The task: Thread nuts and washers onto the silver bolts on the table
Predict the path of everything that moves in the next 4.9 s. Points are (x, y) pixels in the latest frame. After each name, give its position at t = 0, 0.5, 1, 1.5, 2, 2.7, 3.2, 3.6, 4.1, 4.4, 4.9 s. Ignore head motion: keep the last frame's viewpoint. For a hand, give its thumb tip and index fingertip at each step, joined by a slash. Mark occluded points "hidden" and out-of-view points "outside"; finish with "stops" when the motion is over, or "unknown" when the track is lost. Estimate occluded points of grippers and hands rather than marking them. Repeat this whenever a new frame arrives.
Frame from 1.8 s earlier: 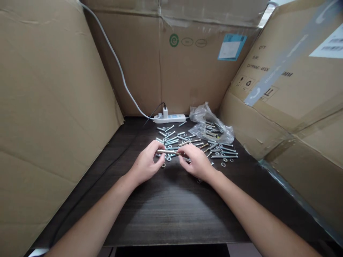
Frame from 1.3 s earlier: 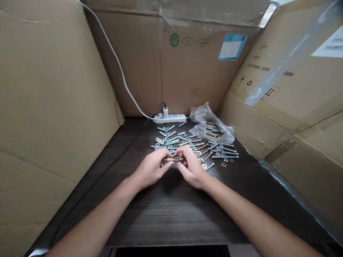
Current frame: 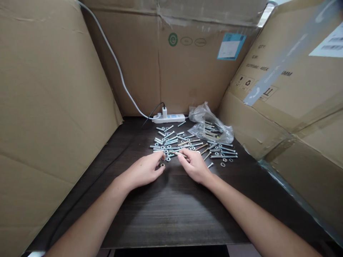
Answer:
brass-tinted anchor bolt: (181, 155) (181, 157) (178, 158) (177, 160) stops
small hex nut: (162, 158) (163, 152) (169, 156) (168, 158) (168, 159) stops
left hand: (165, 166)/(166, 163) (166, 157)/(165, 156) (170, 159)/(170, 155) (168, 155)/(165, 164) (167, 161)/(170, 156) (169, 157)/(168, 164) (169, 159)/(170, 162) (169, 161)/(170, 158) (167, 163)/(171, 152) (169, 158)/(169, 163) (170, 159)/(170, 163)
right hand: (179, 156)/(180, 162) (178, 159)/(179, 164) (178, 160)/(180, 166) (177, 162)/(180, 167) (177, 163)/(183, 169) stops

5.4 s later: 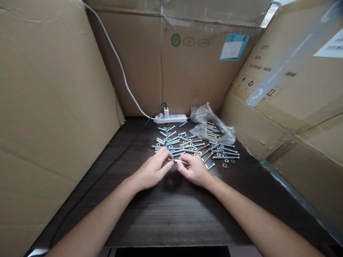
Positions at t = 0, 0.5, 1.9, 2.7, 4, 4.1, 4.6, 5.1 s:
brass-tinted anchor bolt: (178, 161) (178, 161) (207, 134) (214, 135) stops
silver metal sleeve: hidden hidden (163, 156) (162, 158) (157, 143) (158, 142) (160, 156) (165, 160)
left hand: (171, 163)/(173, 163) (171, 164)/(174, 158) (160, 156)/(162, 157) (158, 158)/(162, 157) (160, 145)/(162, 146) (156, 145)/(158, 147) (156, 154)/(158, 158) (162, 157)/(166, 162)
right hand: (178, 164)/(184, 170) (178, 164)/(184, 169) (205, 137)/(203, 137) (217, 135)/(213, 134) (177, 157)/(175, 157) (177, 158)/(175, 157) (179, 160)/(175, 157) (180, 158)/(177, 156)

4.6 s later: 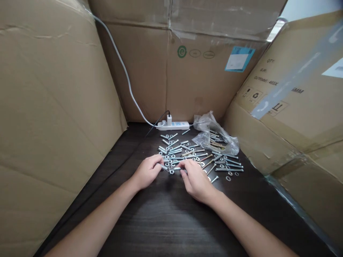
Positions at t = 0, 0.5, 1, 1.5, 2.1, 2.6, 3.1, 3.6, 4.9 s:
silver metal sleeve: (163, 167) (168, 172) (165, 165) (171, 165) (175, 167) (179, 168) (185, 168) (186, 169) (185, 173)
silver flat washer: (166, 172) (166, 172) (166, 172) (166, 172) (166, 172) (166, 172) (166, 172) (168, 176) (179, 176)
left hand: (160, 165)/(162, 169) (166, 169)/(169, 174) (168, 166)/(168, 167) (171, 168)/(171, 167) (172, 168)/(174, 169) (172, 171)/(174, 170) (169, 176)/(173, 174) (167, 174)/(169, 175) (175, 175)/(176, 176)
right hand: (182, 172)/(178, 169) (183, 170)/(180, 168) (184, 169)/(181, 167) (183, 169)/(179, 166) (182, 173)/(175, 166) (181, 171)/(179, 172) (184, 170)/(184, 173) (184, 170)/(185, 174) (179, 176)/(175, 173)

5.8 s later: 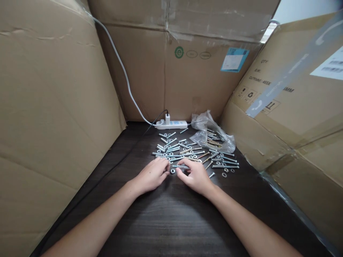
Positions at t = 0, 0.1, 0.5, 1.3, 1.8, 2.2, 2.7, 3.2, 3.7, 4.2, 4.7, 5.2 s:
thin lock washer: (168, 171) (169, 169) (172, 165) (175, 167) (177, 168) (179, 165) (179, 166) (180, 167) (179, 167) (179, 168) (179, 168) hidden
silver hex nut: (173, 171) (173, 171) (173, 171) (173, 171) (173, 171) (173, 171) (176, 165) stops
left hand: (169, 172)/(169, 173) (169, 170)/(169, 172) (172, 165)/(171, 170) (174, 169)/(176, 169) (174, 173)/(176, 169) (173, 175)/(172, 173) (175, 169)/(176, 165) (175, 172)/(177, 165) (174, 172)/(178, 165) (174, 172)/(178, 164) (174, 172)/(177, 165) (174, 171)/(177, 167)

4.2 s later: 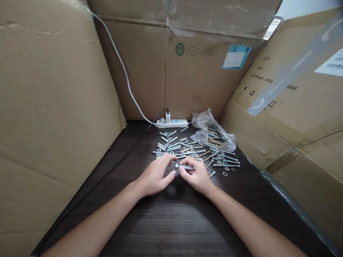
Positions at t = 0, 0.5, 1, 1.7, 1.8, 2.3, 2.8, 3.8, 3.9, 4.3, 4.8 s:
left hand: (174, 171)/(178, 163) (175, 170)/(178, 163) (175, 170)/(177, 166) (176, 171)/(178, 165) (175, 168)/(176, 168) stops

